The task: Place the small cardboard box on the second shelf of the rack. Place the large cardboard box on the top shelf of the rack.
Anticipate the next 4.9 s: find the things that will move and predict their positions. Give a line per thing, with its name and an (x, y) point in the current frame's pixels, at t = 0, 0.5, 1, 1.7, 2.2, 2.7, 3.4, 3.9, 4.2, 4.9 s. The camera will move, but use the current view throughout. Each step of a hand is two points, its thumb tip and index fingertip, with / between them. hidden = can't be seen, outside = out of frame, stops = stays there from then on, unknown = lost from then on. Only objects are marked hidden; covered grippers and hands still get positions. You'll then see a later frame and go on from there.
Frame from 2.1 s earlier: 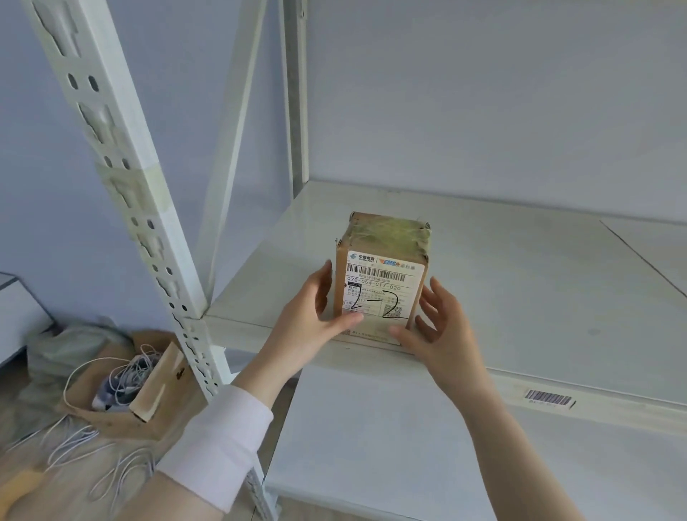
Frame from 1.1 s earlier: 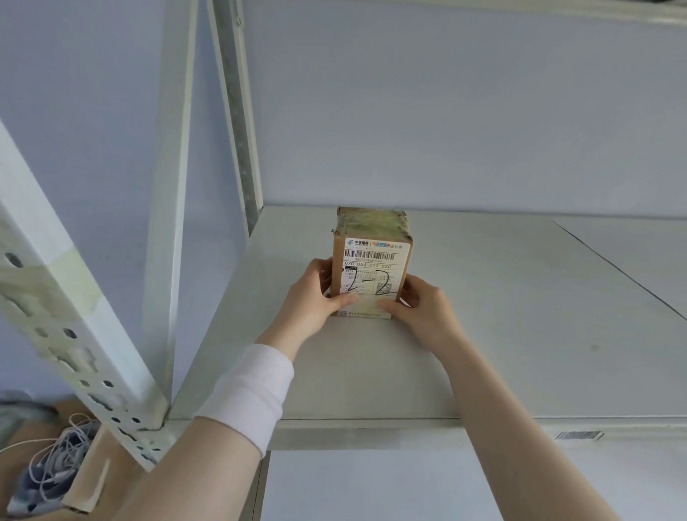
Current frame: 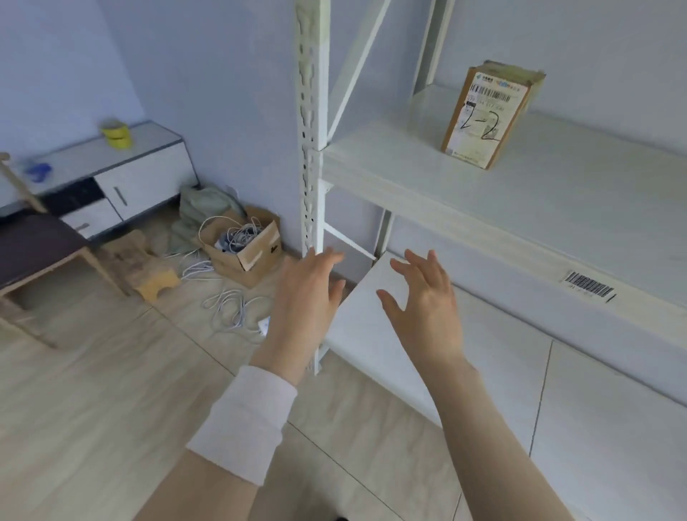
left hand: (340, 280)/(341, 256) (200, 489)/(206, 445) outside unknown
right hand: (383, 297)/(395, 270) (257, 486)/(268, 437) outside unknown

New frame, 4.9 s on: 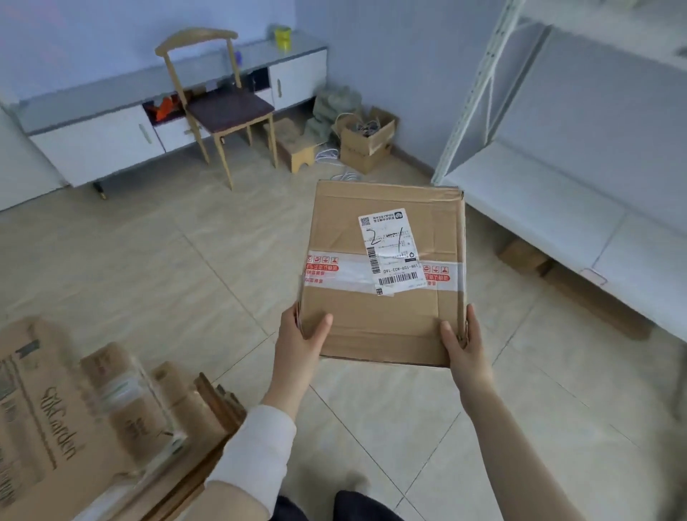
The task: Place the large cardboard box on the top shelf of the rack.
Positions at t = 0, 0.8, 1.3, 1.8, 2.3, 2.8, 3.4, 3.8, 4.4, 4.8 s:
large cardboard box with red-and-white tape: (384, 273) outside outside outside outside hidden outside outside outside outside
left hand: (331, 311)/(309, 300) (657, 141)/(626, 124) outside outside outside outside outside outside outside outside
right hand: (443, 319)/(467, 299) outside outside outside outside unknown

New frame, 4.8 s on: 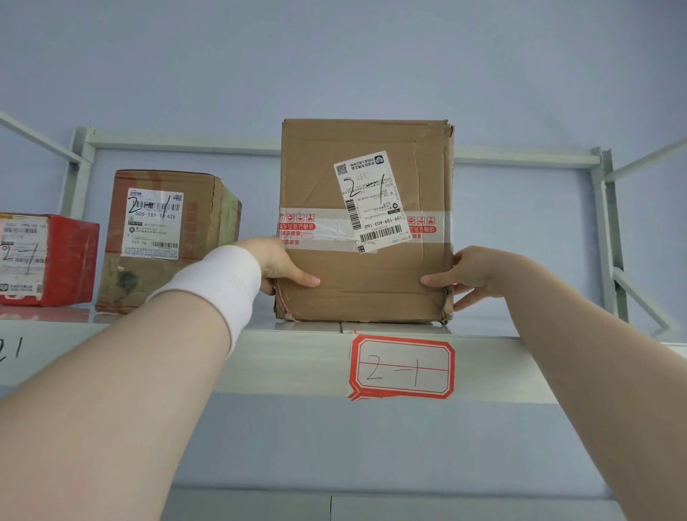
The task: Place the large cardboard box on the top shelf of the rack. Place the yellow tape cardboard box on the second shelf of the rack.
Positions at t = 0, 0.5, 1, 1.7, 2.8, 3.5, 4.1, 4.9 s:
left hand: (327, 289)/(302, 270) (336, 291)/(305, 270) (317, 267)/(271, 244) (290, 297)/(246, 253) unknown
right hand: (419, 286)/(434, 281) (415, 284)/(437, 274) (444, 275)/(478, 269) (393, 314)/(421, 281) unknown

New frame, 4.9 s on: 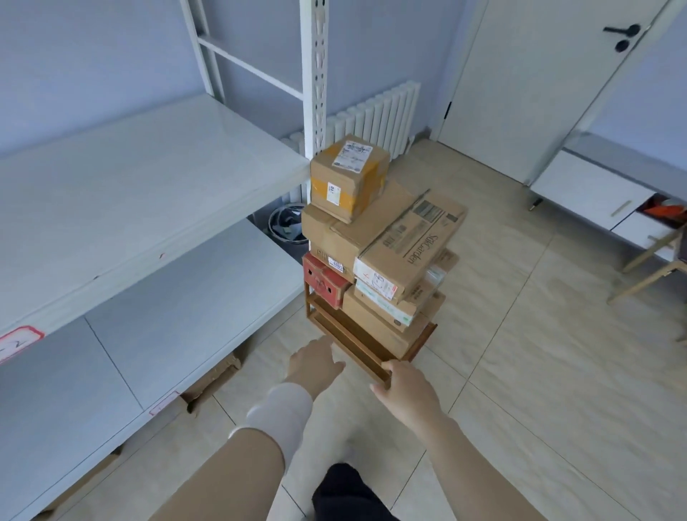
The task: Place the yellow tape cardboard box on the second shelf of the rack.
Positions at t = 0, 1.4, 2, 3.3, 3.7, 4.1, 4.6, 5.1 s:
cardboard box with yellow tape: (349, 177) (348, 162) (350, 163) (663, 376) outside outside outside hidden
left hand: (344, 355)/(332, 335) (322, 154)/(315, 154) (325, 160)/(317, 160) (602, 354)/(594, 338) outside outside outside unknown
right hand: (370, 377)/(381, 356) (355, 169)/(375, 183) (356, 175)/(368, 184) (639, 425)/(664, 435) outside outside outside unknown

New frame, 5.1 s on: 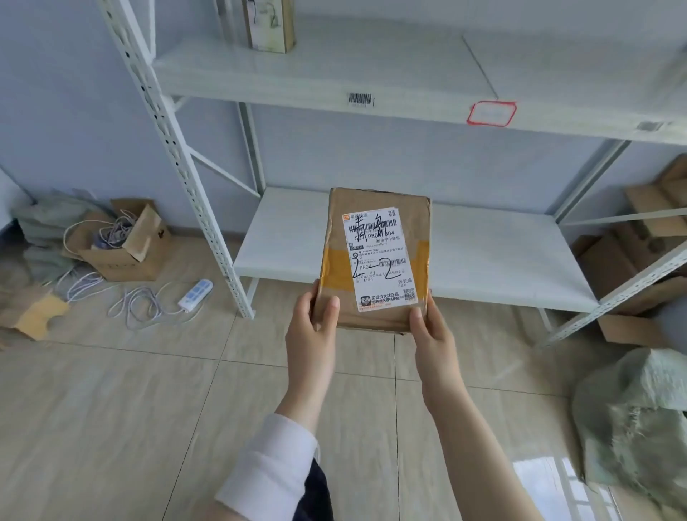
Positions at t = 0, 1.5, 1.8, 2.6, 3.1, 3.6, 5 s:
cardboard box with yellow tape: (376, 259) (411, 5) (424, 12) (415, 3) (416, 2) outside hidden
left hand: (334, 296)/(326, 286) (373, 53)/(364, 42) (383, 62)/(374, 47) (384, 50)/(374, 31) (385, 49)/(371, 27) (376, 61)/(369, 43) (338, 463)/(318, 443)
right hand: (413, 305)/(413, 279) (427, 69)/(433, 43) (434, 73)/(442, 50) (420, 54)/(428, 44) (419, 52)/(428, 45) (419, 58)/(432, 42) (376, 449)/(364, 417)

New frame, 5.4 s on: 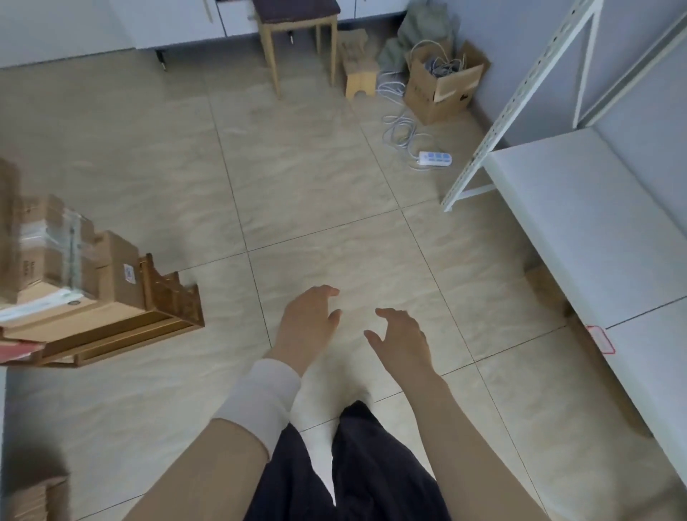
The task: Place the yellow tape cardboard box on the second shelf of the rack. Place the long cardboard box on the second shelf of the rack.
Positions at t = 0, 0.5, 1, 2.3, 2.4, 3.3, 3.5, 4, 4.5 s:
long SukGarden cardboard box: (7, 231) (7, 231) (7, 231) (37, 240) (35, 239) (55, 219) (92, 203) (208, 196) (311, 258)
left hand: (336, 305)/(336, 285) (84, 371)/(83, 346) outside outside outside outside outside (57, 216)/(92, 227) (159, 218)/(220, 203)
right hand: (368, 326)/(377, 304) (130, 377)/(147, 347) outside/(7, 304) outside/(1, 276) outside/(1, 276) outside outside/(14, 237) (49, 211)/(135, 207) (240, 273)/(279, 260)

